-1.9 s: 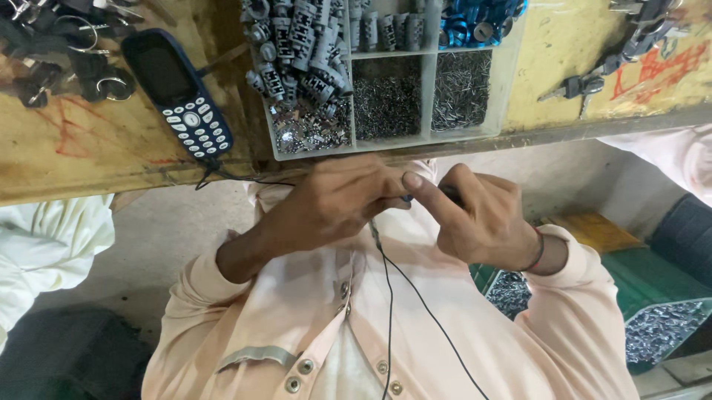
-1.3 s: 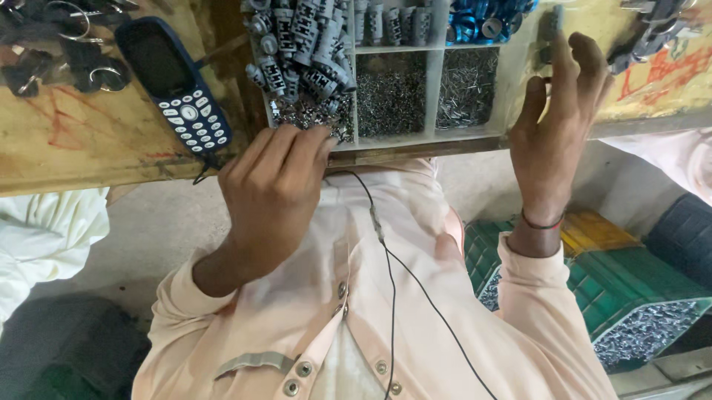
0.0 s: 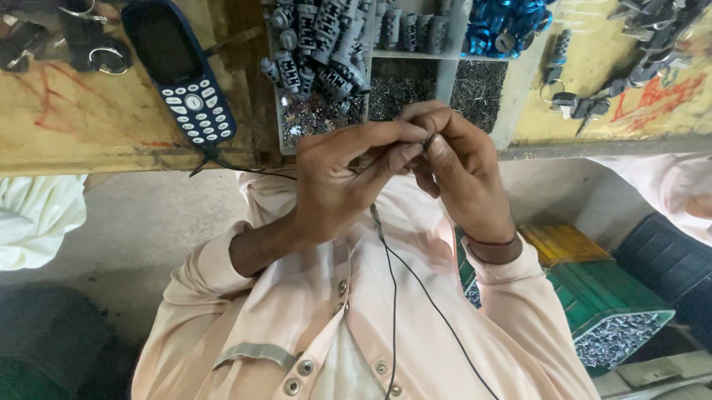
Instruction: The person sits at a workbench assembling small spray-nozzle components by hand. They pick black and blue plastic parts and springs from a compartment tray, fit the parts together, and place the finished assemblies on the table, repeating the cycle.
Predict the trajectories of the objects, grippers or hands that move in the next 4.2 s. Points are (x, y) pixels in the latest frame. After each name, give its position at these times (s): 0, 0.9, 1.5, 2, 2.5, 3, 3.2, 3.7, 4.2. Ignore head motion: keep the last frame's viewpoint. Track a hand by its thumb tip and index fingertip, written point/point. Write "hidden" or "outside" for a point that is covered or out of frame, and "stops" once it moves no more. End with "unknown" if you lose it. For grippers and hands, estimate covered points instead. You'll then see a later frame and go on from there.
grey slotted lock cylinder: hidden hidden hidden hidden hidden hidden (413, 134) (411, 153) (414, 151)
tiny metal shutter with spring: (427, 142) (397, 152) (415, 164) (421, 171) (401, 168) (403, 179) (407, 172) (402, 157) (405, 149)
left hand: (411, 150)/(415, 128) (392, 154)/(391, 146) (410, 169)/(411, 156) (410, 171)/(415, 165) (396, 175)/(398, 163) (397, 186)/(397, 176) (393, 174)/(399, 167) (399, 163)/(386, 158) (400, 158)/(389, 156)
right hand: (434, 139)/(414, 140) (461, 115)/(471, 109) (491, 115)/(496, 112) (427, 179)/(438, 167) (410, 171)/(417, 170) outside (438, 141)/(421, 121) (418, 150)/(416, 135) (421, 144)/(417, 134)

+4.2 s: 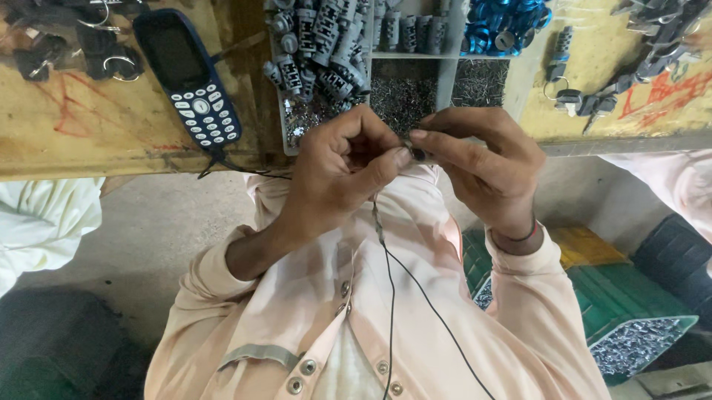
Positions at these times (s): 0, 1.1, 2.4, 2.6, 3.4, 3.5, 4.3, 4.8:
grey slotted lock cylinder: (416, 150) (406, 148) (415, 151) (411, 152) (420, 146) (418, 147) (392, 154) (388, 149)
shiny blue cap: hidden hidden hidden hidden (434, 152) (430, 153) (404, 155) (398, 151)
left hand: (402, 157)/(391, 155) (401, 153)/(386, 152) (403, 163)/(410, 154) (398, 165)/(409, 154) (405, 167)/(403, 159) (405, 169)/(401, 163) (403, 165)/(402, 136) (391, 159)/(397, 135)

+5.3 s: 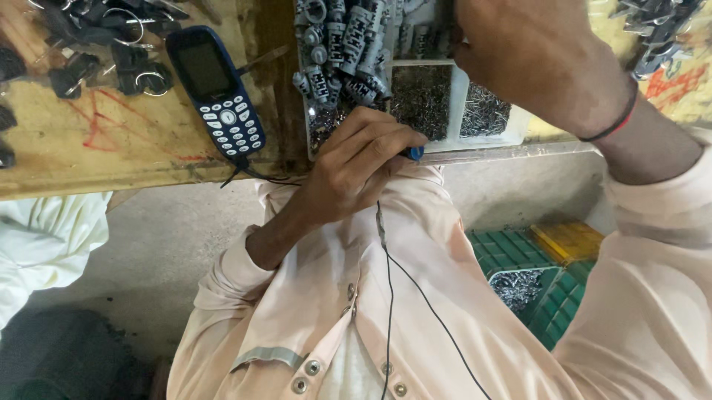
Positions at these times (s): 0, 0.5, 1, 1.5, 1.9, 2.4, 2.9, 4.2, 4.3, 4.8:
grey lock cylinder with blue cap: (567, 44) (567, 44) (567, 44) (567, 44) (567, 44) (434, 119) (439, 136) hidden hidden hidden
black-headed keys on a ring: (573, 84) (573, 84) (573, 84) (573, 84) (593, 67) (488, 169) (456, 174) hidden hidden hidden
grey slotted lock cylinder: (405, 151) (404, 152) (405, 151) (402, 158) (415, 167) (424, 171) (415, 179) hidden hidden hidden
shiny blue cap: (415, 152) (414, 153) (415, 152) (413, 159) (427, 170) (435, 171) (426, 180) hidden hidden hidden
left hand: (410, 160)/(415, 136) (406, 160)/(414, 136) (405, 160)/(415, 135) (410, 166)/(416, 140) (423, 174)/(430, 148) (423, 170)/(430, 149) (422, 189)/(424, 162) (362, 167)/(359, 155) (340, 150)/(347, 130) (338, 145)/(343, 137)
right hand: (461, 41)/(478, 30) (461, 38)/(469, 36) (490, 63)/(463, 48) (604, 44)/(598, 41) (565, 99)/(590, 89) (449, 172)/(499, 156) (412, 192)/(445, 140) (490, 73)/(514, 20) (433, 119)/(441, 94) (422, 116)/(427, 105)

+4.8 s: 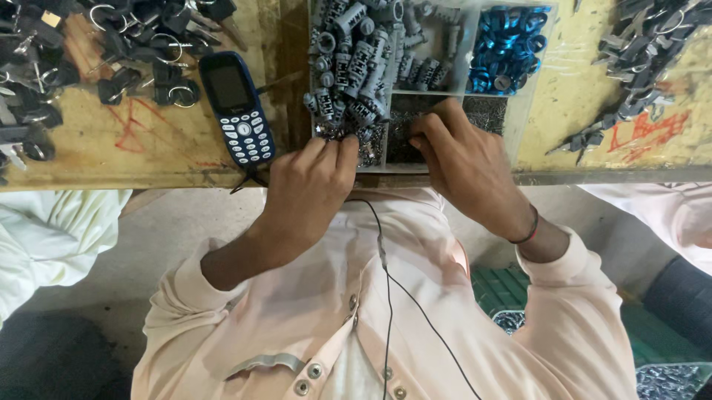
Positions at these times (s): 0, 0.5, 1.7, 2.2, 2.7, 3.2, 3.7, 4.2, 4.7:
tiny metal shutter with spring: hidden hidden hidden hidden (414, 167) (420, 166) (417, 172) (413, 185) (424, 178)
left hand: (340, 164)/(344, 157) (345, 162)/(344, 159) (350, 162)/(352, 150) (348, 163)/(357, 142) (404, 172)/(405, 157) (407, 176)/(412, 163) (406, 175)/(412, 155) (406, 188)/(409, 181) (417, 180)/(416, 172)
right hand: (418, 143)/(423, 132) (420, 144)/(424, 133) (420, 148)/(426, 138) (427, 147)/(434, 140) (425, 163)/(428, 158) (423, 164)/(427, 159) (422, 169)/(435, 160) (448, 168)/(457, 158) (488, 134)/(489, 129)

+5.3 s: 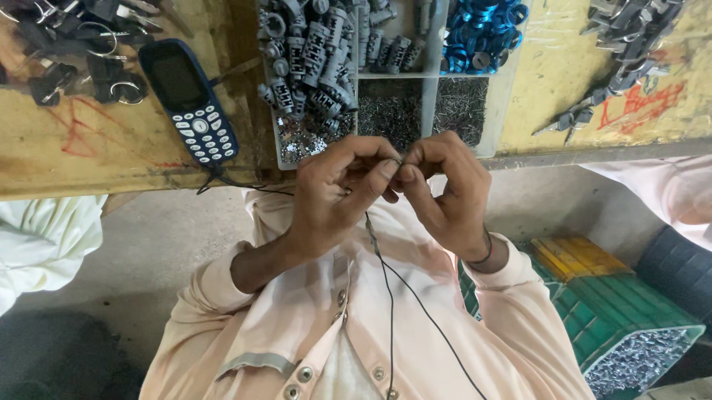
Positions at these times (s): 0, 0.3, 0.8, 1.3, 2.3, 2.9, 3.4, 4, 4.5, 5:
grey slotted lock cylinder: hidden hidden hidden (404, 52) (396, 169) (394, 161) (392, 158) (398, 158) (401, 193) (386, 158)
shiny blue cap: hidden hidden hidden hidden hidden hidden hidden (408, 161) (407, 197) (399, 160)
tiny metal shutter with spring: (399, 162) (404, 164) (391, 186) (395, 179) (389, 173) hidden hidden hidden hidden hidden
left hand: (387, 165)/(393, 155) (392, 168)/(395, 158) (380, 190)/(383, 186) (387, 182)/(391, 179) (388, 177)/(374, 180) (385, 180)/(386, 166) (383, 167)/(390, 156) (387, 175)/(376, 176) (399, 201)/(408, 177) (382, 161)/(399, 142)
right hand: (407, 165)/(415, 161) (416, 164)/(418, 160) (416, 150)/(414, 137) (409, 65)/(419, 39) (419, 170)/(397, 148) (416, 172)/(412, 143) outside (419, 163)/(419, 152) (400, 192)/(409, 157) outside

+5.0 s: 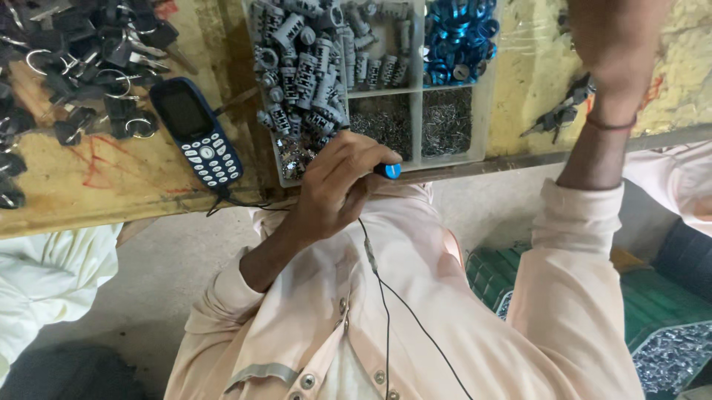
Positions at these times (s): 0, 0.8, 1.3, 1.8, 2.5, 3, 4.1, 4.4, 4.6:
grey slotted lock cylinder: (380, 169) (382, 176) (395, 215) (539, 45) (531, 48) stops
shiny blue cap: (393, 170) (390, 178) (404, 216) (537, 55) (525, 61) stops
black-headed keys on a ring: hidden (432, 169) (415, 216) (531, 73) (516, 88) stops
left hand: (378, 172)/(391, 153) (388, 184)/(383, 159) (397, 229)/(400, 207) (330, 179)/(324, 166) (313, 177)/(315, 166) (318, 178)/(321, 167) (377, 178)/(385, 160) (379, 184)/(390, 163) (381, 177)/(379, 163)
right hand: outside (436, 165)/(422, 149) (417, 220)/(404, 178) (524, 102)/(551, 63) (379, 149)/(381, 136) (392, 147)/(394, 136) (403, 174)/(397, 172) (402, 182)/(403, 171) (395, 173)/(410, 154)

